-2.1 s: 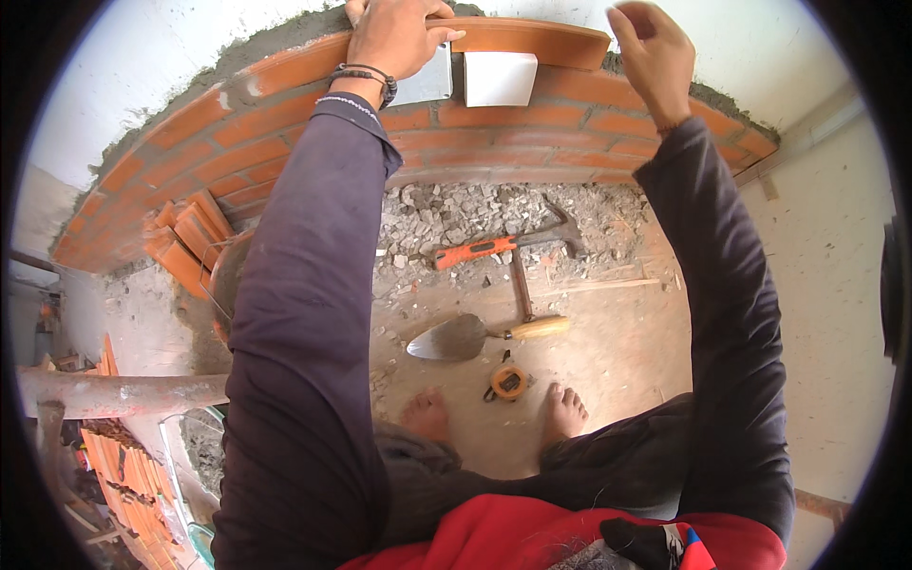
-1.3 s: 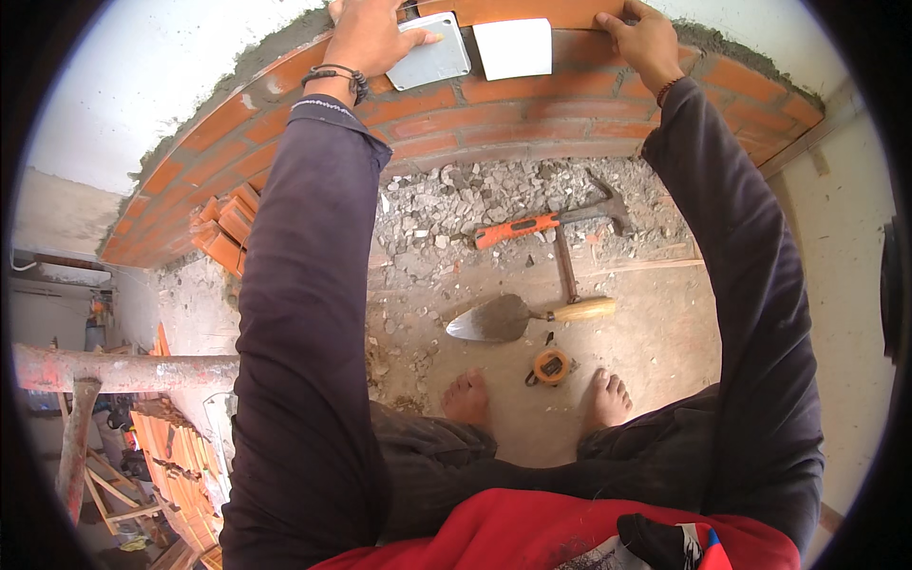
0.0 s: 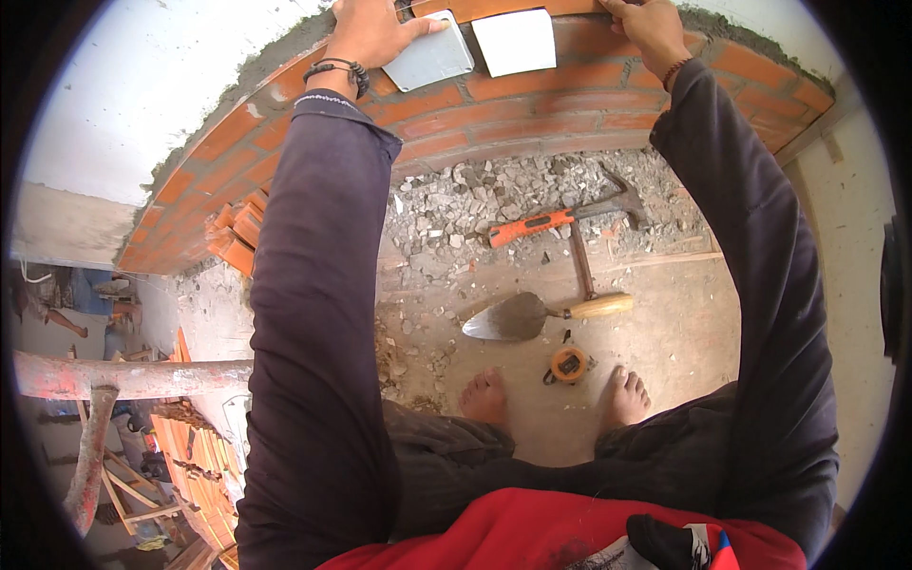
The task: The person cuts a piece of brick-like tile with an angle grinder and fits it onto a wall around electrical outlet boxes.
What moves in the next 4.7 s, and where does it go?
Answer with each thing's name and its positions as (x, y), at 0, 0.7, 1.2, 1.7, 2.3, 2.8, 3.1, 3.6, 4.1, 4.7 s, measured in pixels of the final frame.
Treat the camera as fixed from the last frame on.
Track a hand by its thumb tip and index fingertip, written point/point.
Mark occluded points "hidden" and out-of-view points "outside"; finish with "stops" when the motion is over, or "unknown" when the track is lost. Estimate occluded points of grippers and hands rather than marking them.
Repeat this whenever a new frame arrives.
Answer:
notched orange brick tile: (509, 4) outside outside (514, 0) (525, 0) (526, 5) (514, 5) (482, 7) outside outside
left hand: (436, 19)/outside (436, 2)/outside (445, 9)/outside (451, 17)/outside outside outside outside outside outside outside

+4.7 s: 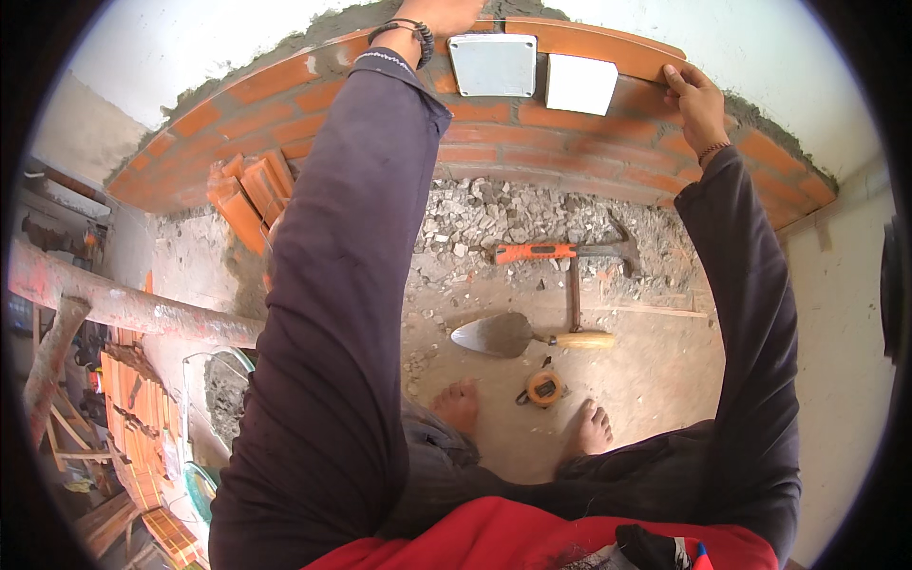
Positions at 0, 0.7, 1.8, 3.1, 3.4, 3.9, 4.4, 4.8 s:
left hand: outside outside (502, 15)/(501, 11) (502, 14)/(497, 10) (501, 14)/(495, 7) outside outside outside

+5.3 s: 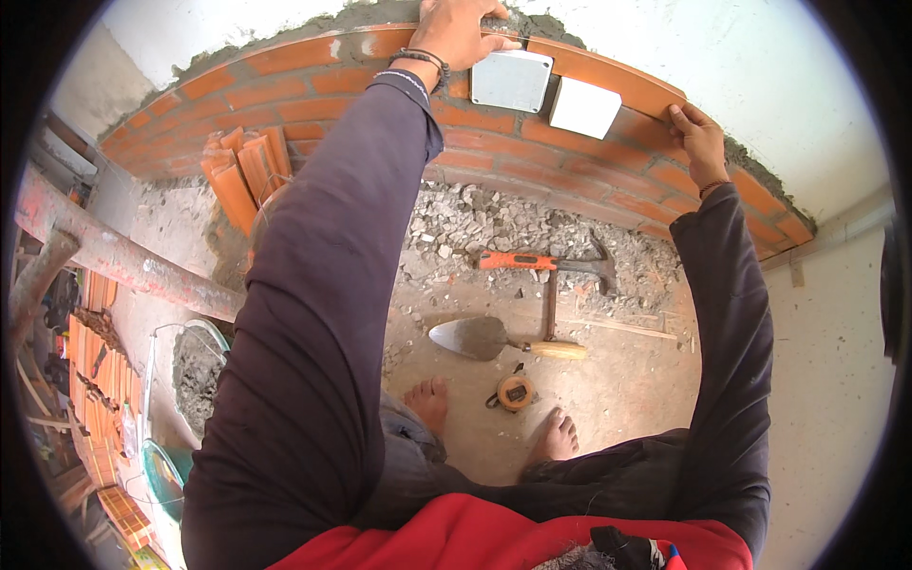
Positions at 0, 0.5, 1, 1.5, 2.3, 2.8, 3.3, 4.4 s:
notched orange brick tile: (608, 76) (607, 73) (609, 76) (607, 74) (605, 75) (613, 91) (663, 118) (624, 86)
left hand: (505, 30)/(500, 18) (502, 17)/(491, 18) (493, 26)/(477, 29) (488, 28)/(477, 13) (507, 20)/(491, 30) (571, 81)/(538, 87) (666, 121)/(651, 102) (568, 52)/(567, 81)
right hand: (670, 105)/(669, 103) (670, 105)/(670, 104) (669, 106)/(667, 105) (667, 102)/(666, 105) (671, 99)/(664, 101) (680, 107)/(668, 106) (685, 132)/(670, 131) (687, 119)/(677, 119)

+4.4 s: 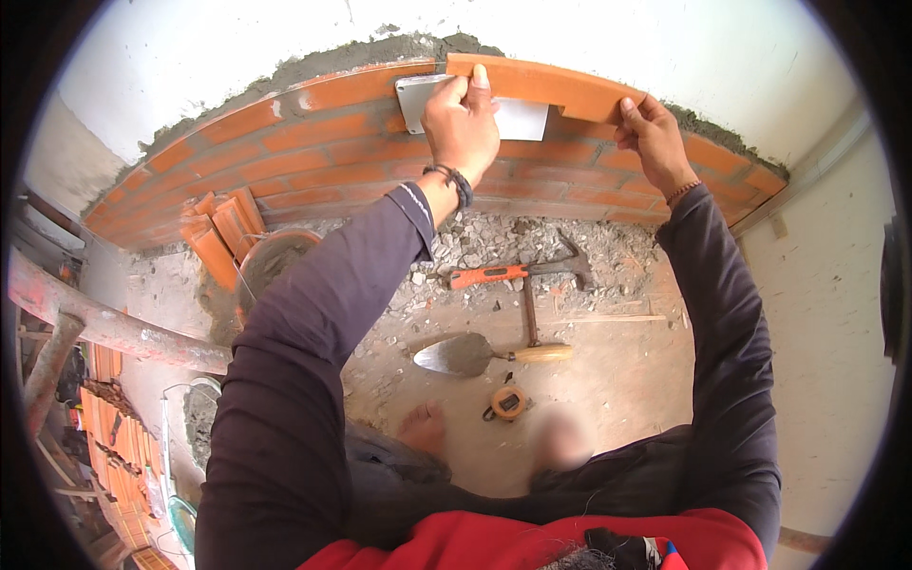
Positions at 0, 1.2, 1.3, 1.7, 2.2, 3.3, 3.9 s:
notched orange brick tile: (549, 84) (528, 70) (526, 71) (534, 73) (542, 74) stops
left hand: (480, 67)/(489, 94) (442, 72)/(442, 70) (443, 75)/(442, 72) (457, 77)/(447, 73) (473, 84)/(455, 81) (476, 102)/(453, 81) (480, 102)/(459, 84)
right hand: (622, 99)/(613, 102) (600, 81)/(595, 82) (598, 80)/(594, 82) (606, 85)/(599, 90) (614, 84)/(611, 87) stops

